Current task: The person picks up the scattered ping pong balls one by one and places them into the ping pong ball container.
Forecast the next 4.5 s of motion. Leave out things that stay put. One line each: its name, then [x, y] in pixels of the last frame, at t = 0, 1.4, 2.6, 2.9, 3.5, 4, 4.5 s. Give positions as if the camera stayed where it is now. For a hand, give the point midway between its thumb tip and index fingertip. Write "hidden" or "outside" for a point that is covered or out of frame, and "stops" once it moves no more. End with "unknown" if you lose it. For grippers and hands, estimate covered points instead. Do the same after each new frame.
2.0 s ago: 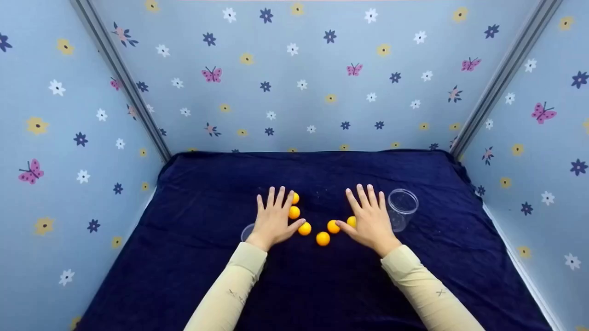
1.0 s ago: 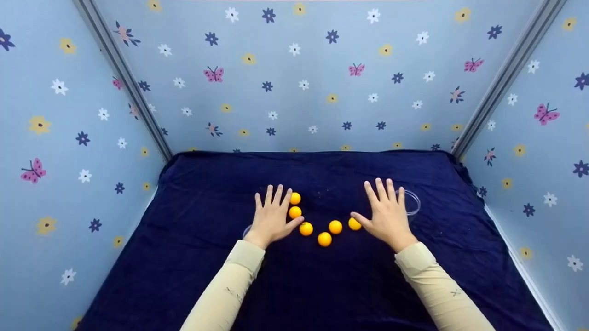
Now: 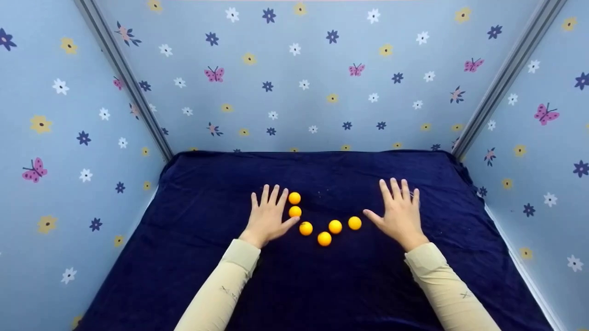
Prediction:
clear plastic container: [403, 209] [403, 209] [403, 209] [400, 211] [398, 211] [394, 209] [389, 207]

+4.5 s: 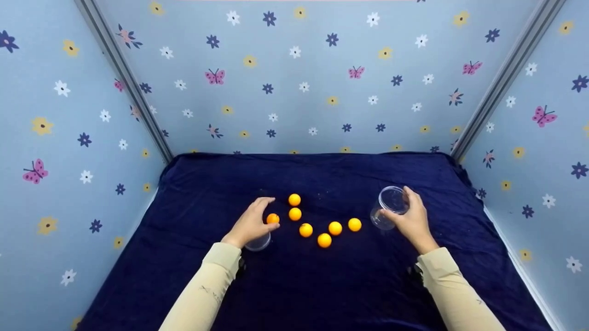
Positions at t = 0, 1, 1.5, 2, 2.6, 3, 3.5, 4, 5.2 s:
clear plastic container: [389, 208] [377, 212] [364, 218] [351, 229] [340, 240] [335, 249] [331, 256] [330, 259] [330, 261]
right hand: [387, 195] [373, 199] [359, 207] [345, 218] [334, 230] [328, 239] [325, 248] stops

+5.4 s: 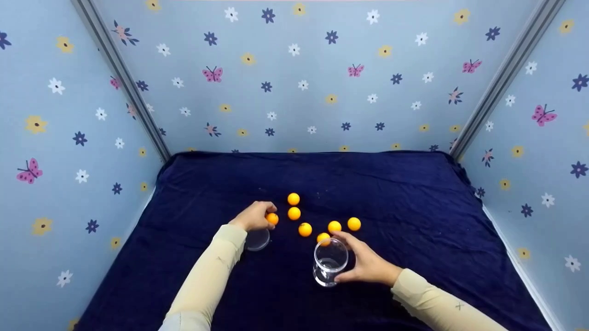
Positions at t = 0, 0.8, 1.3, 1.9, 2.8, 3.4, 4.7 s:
orange ping pong ball: [271, 219] [271, 217] [273, 215] [275, 213] [281, 213] [288, 214] [299, 219]
left hand: [269, 215] [268, 214] [269, 211] [272, 210] [279, 210] [286, 212] [296, 218]

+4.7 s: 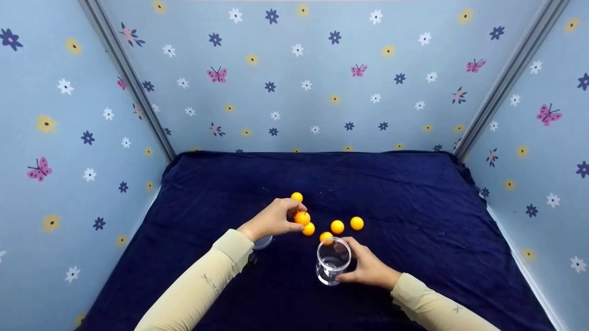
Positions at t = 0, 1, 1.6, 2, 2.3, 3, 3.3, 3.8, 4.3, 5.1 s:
orange ping pong ball: [302, 218] [320, 229] [327, 237] [327, 241] [329, 244] [329, 246] [330, 259] stops
left hand: [299, 216] [316, 227] [323, 234] [324, 237] [326, 242] [325, 244] [325, 243] [324, 240] [305, 220] [288, 212]

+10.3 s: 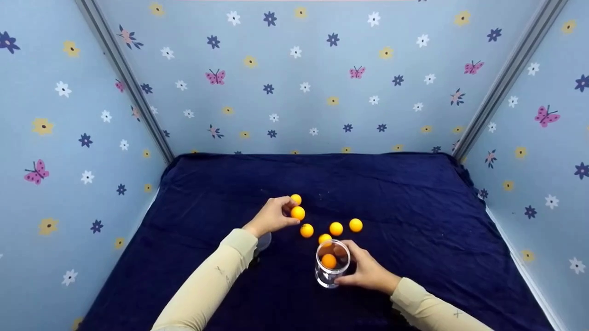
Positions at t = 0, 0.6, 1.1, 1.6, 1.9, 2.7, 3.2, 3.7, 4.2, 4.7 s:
orange ping pong ball: [297, 213] [300, 219] [304, 222] [309, 224] [315, 229] [325, 240] [327, 247] [327, 248] [327, 249] [327, 276]
left hand: [292, 211] [295, 217] [299, 220] [305, 223] [309, 227] [320, 237] [320, 245] stops

